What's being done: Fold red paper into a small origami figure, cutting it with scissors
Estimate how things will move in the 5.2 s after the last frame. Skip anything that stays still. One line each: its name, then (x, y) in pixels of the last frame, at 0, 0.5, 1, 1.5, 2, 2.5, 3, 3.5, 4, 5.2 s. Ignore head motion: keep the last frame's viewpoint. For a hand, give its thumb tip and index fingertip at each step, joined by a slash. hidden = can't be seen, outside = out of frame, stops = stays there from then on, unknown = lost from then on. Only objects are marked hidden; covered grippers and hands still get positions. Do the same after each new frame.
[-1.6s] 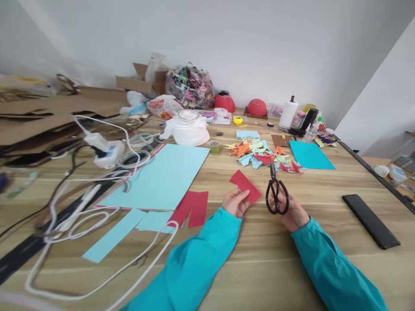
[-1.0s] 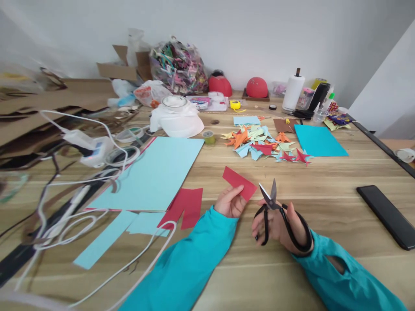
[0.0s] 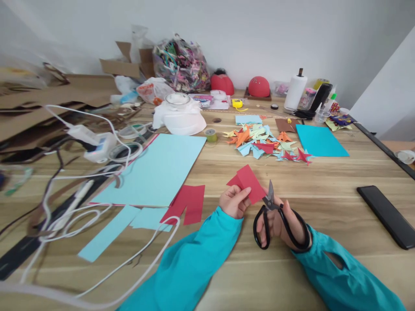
black-handled scissors: (275, 214) (273, 219) (274, 219) (275, 219) (274, 217) (275, 217) (276, 217) (277, 217) (280, 218) (284, 218)
red paper piece for origami: (247, 183) (238, 187) (239, 186) (237, 186) (236, 185) stops
left hand: (251, 189)/(240, 198) (257, 189)/(261, 193) (257, 191)/(261, 194) (256, 193)/(261, 196) (255, 190)/(259, 195) (257, 193)/(261, 194) (256, 193)/(259, 197) (255, 193)/(256, 198) (254, 192)/(255, 201) (254, 189)/(256, 194)
right hand: (285, 200)/(260, 189) (284, 200)/(257, 194) (283, 204)/(256, 199) (286, 201)/(254, 201) (284, 201)/(254, 198) (284, 199)/(255, 197) (286, 194)/(255, 197) (287, 193)/(254, 198) (288, 191)/(255, 198) (291, 193)/(262, 195)

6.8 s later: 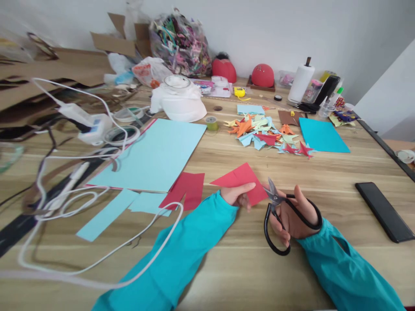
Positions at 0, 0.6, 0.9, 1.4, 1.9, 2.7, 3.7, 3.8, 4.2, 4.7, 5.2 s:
red paper piece for origami: (243, 180) (243, 180) (244, 182) (248, 183) (246, 181) (246, 181) (251, 184) (253, 181) (252, 179) (253, 181) (257, 180)
left hand: (257, 183)/(263, 190) (257, 183)/(263, 191) (259, 187)/(266, 193) (257, 182)/(258, 190) (255, 180)/(257, 189) (255, 180)/(258, 185) (260, 184)/(262, 192) (257, 182)/(257, 191) (253, 180)/(250, 188) (259, 185)/(259, 186) (261, 188)/(263, 189)
right hand: (291, 183)/(260, 187) (294, 182)/(262, 187) (291, 183)/(260, 191) (290, 184)/(260, 193) (295, 182)/(262, 187) (297, 182)/(262, 186) (292, 183)/(261, 191) (292, 183)/(261, 190) (292, 184)/(261, 193) (290, 183)/(261, 199) (290, 184)/(263, 197)

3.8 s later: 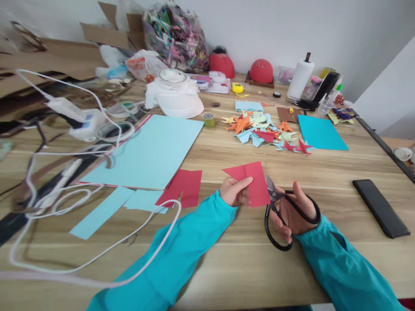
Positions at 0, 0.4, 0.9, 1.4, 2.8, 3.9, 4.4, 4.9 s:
left hand: (255, 179)/(255, 188) (251, 177)/(248, 185) (257, 182)/(257, 183) (259, 185)/(261, 186) (257, 180)/(259, 181) unknown
right hand: (290, 180)/(259, 187) (290, 181)/(259, 191) (288, 181)/(259, 196) (288, 181)/(261, 194) (289, 181)/(261, 186) (292, 179)/(261, 186) stops

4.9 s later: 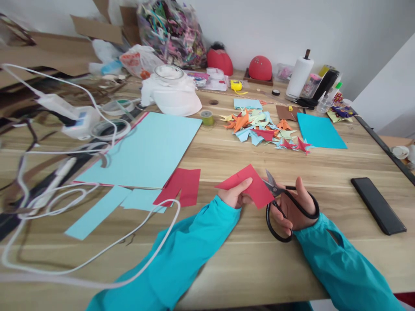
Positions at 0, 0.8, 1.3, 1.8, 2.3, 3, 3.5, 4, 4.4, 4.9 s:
black-handled scissors: (282, 200) (291, 200) (286, 209) (286, 206) (284, 209) (284, 205) (283, 204) (295, 190) (299, 183) (307, 181)
red paper piece for origami: (246, 181) (257, 189) (256, 205) (255, 202) (257, 208) (257, 205) (257, 207) (257, 214) (256, 201) (259, 195)
left hand: (254, 178)/(256, 176) (240, 169)/(244, 171) (256, 202)/(258, 200) (255, 199)/(258, 196) (257, 207)/(258, 205) (256, 198)/(256, 201) (257, 198)/(256, 201) (258, 204)/(256, 206) (257, 198)/(259, 195) (259, 200)/(261, 188)
right hand: (295, 177)/(261, 182) (299, 175)/(266, 186) (285, 185)/(258, 198) (289, 179)/(258, 192) (285, 183)/(256, 198) (289, 180)/(258, 192) (291, 179)/(257, 195) (306, 171)/(270, 184) (297, 178)/(295, 173) (302, 181)/(308, 172)

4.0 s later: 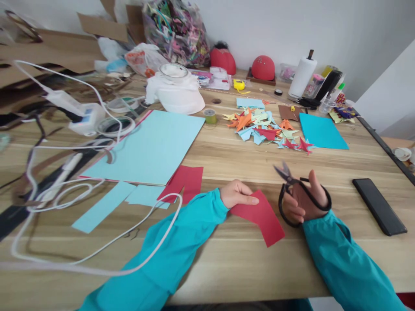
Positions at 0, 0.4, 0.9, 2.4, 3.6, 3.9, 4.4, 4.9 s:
black-handled scissors: (296, 189) (301, 182) (308, 182) (313, 184) stops
red paper piece for origami: (258, 212) (258, 200) (260, 194) (255, 178) (257, 198) stops
red paper offcut strip: hidden hidden (274, 209) (195, 184) (192, 182) stops
left hand: (260, 202)/(258, 205) (258, 196)/(260, 193) (260, 198)/(262, 186) (196, 171)/(203, 170) (258, 184)/(263, 189) (261, 186)/(262, 196) (258, 179)/(264, 195) (266, 195)/(265, 195)
right hand: (308, 170)/(272, 182) (298, 177)/(296, 172) (303, 181)/(310, 172) (275, 182)/(274, 184) (269, 188)/(270, 192) (270, 186)/(271, 192) (269, 187)/(269, 192) (268, 193)/(264, 186)

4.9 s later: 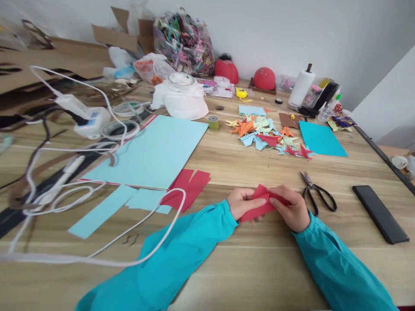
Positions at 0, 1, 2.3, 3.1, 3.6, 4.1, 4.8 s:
red paper piece for origami: (260, 203) (255, 184) (262, 197) (259, 190) (260, 193) (260, 195) (260, 197)
left hand: (269, 200)/(268, 201) (244, 174)/(241, 172) (246, 203)/(253, 204) (246, 192)/(249, 196) (247, 192)/(242, 203) (262, 212)/(263, 199) (274, 233)/(271, 205)
right hand: (271, 198)/(266, 191) (280, 198)/(276, 186) (278, 200)/(266, 197) (273, 197)/(273, 203) (274, 193)/(277, 196) (275, 195)/(276, 194) (275, 193)/(276, 184)

